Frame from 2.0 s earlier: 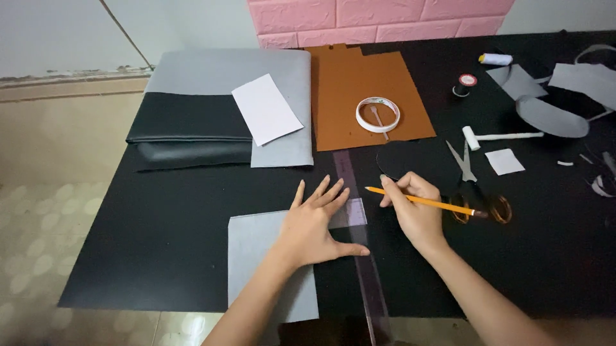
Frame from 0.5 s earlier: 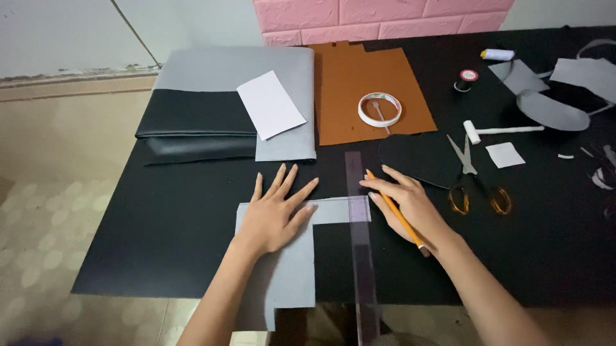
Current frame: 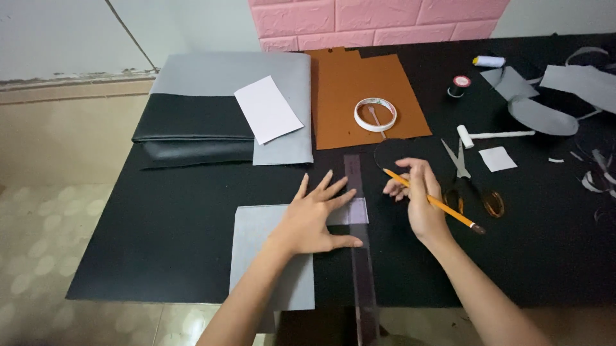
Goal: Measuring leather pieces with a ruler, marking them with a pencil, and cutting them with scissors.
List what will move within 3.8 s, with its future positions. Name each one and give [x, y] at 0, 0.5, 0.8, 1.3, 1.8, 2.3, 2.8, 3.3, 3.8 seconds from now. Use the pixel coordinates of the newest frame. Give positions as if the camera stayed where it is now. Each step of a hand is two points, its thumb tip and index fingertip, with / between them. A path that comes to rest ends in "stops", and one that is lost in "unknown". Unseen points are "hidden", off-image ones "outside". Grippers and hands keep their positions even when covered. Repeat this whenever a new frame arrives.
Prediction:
transparent purple ruler: [361, 244] [362, 244] [361, 244] [362, 246] [362, 246] [362, 245] [362, 245] [329, 236] [344, 250]
orange pencil: [433, 201] [420, 201] [419, 203] [430, 224] [420, 212] [414, 216] [440, 214] [407, 225] [421, 235]
L-shaped gray leather piece: [281, 246] [281, 246] [281, 246] [281, 246] [281, 246] [281, 246] [281, 246] [279, 245] [296, 214]
left hand: [361, 249]/[355, 193] [365, 250]/[354, 194] [364, 251]/[355, 194] [365, 249]/[356, 194] [364, 249]/[354, 194] [365, 247]/[356, 195] [364, 246]/[355, 194] [307, 231]/[290, 203] [317, 219]/[334, 200]
right hand: [416, 168]/[393, 171] [377, 184]/[383, 204] [375, 185]/[379, 206] [385, 209]/[389, 231] [379, 190]/[380, 210] [374, 192]/[378, 211] [393, 198]/[394, 215] [376, 197]/[365, 194] [392, 210]/[384, 195]

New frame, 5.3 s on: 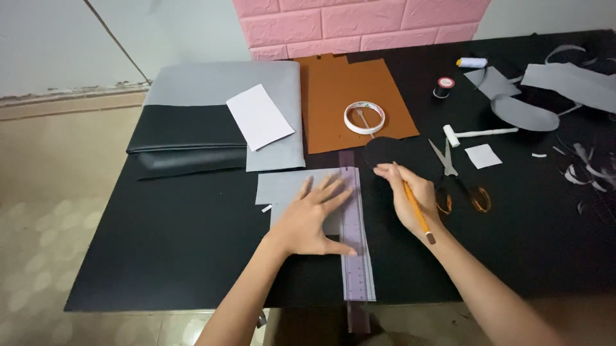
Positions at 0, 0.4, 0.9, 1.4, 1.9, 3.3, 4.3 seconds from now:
transparent purple ruler: [353, 235] [352, 236] [334, 237] stops
orange pencil: [414, 203] [396, 215] [384, 213] [386, 212] [386, 211] [387, 212] [417, 196]
left hand: [358, 261]/[354, 190] [357, 262]/[349, 192] [336, 263]/[334, 193] [339, 261]/[336, 194] [339, 268]/[338, 193] stops
right hand: [386, 171]/[373, 168] [366, 186]/[365, 175] [362, 205]/[359, 177] [365, 205]/[360, 179] [366, 204]/[360, 180] [366, 205]/[360, 179] [397, 166]/[380, 159]

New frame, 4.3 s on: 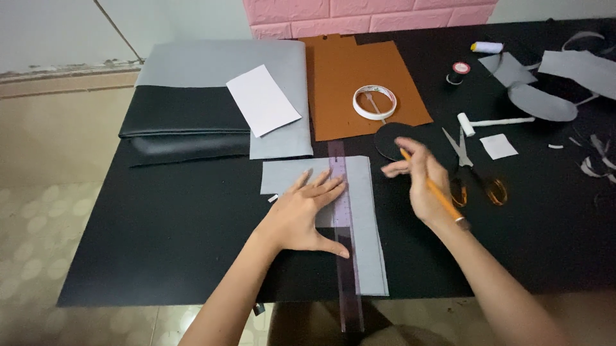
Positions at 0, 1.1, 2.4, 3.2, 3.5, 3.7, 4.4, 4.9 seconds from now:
orange pencil: [434, 188] [396, 179] [400, 179] [431, 177] stops
right hand: [414, 156]/[394, 148] [370, 143]/[357, 154] [372, 144]/[358, 154] [412, 138]/[383, 152] [409, 138]/[382, 153] [409, 138]/[382, 154] [417, 138]/[384, 148] [420, 137]/[390, 140]

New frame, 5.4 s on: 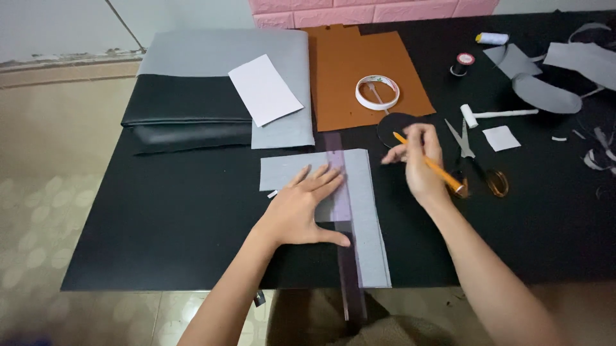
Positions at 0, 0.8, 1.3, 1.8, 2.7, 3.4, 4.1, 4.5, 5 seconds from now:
transparent purple ruler: [343, 220] [253, 170] [259, 195] [309, 208] [343, 216] [338, 223] [354, 234] [353, 227] [351, 226]
orange pencil: [429, 163] [393, 175] [393, 175] [393, 175] [393, 175] [387, 169] [405, 170] [395, 180] [378, 180]
L-shaped gray leather piece: [327, 193] [310, 193] [319, 191] [316, 190] [317, 189] [320, 190] [337, 198] [336, 193] [333, 192]
left hand: [351, 245]/[346, 179] [259, 180]/[261, 167] [281, 188]/[270, 179] [328, 213]/[326, 172] [347, 239]/[343, 172] [346, 236]/[335, 182] [365, 250]/[355, 181] [365, 243]/[352, 175] [364, 242]/[348, 175]
right hand: [414, 130]/[397, 131] [444, 163]/[430, 150] [463, 171]/[472, 152] [367, 210]/[362, 189] [361, 209]/[365, 174] [386, 180]/[397, 171] [400, 174]/[390, 165] [376, 196]/[383, 189] [363, 208]/[360, 185]

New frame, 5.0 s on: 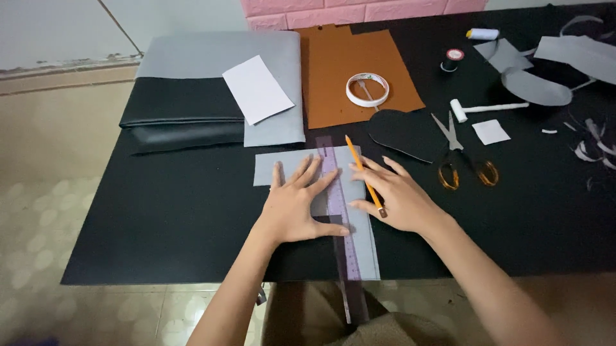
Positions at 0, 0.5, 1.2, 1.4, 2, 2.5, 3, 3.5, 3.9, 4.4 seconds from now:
transparent purple ruler: [340, 222] [340, 221] [357, 220] stops
orange pencil: [366, 176] [367, 174] [381, 170] stops
left hand: [352, 236]/[338, 172] [352, 236]/[337, 171] [368, 236]/[360, 171] stops
right hand: [353, 204]/[350, 182] [357, 200]/[353, 174] [387, 186]/[366, 175] stops

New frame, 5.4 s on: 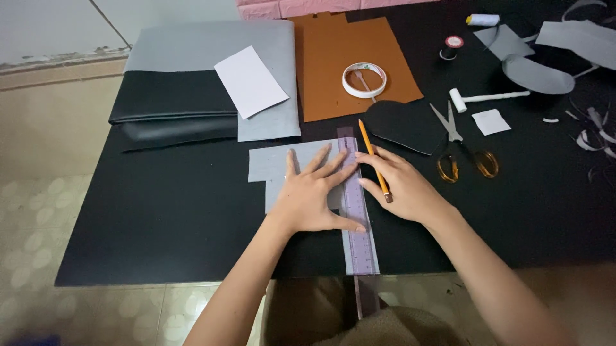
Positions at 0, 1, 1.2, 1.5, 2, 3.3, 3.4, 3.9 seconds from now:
right hand: [368, 185]/[359, 164] [369, 191]/[361, 155] [368, 191]/[361, 155] [362, 197]/[360, 155] [362, 200]/[360, 155] [357, 217]/[355, 157] stops

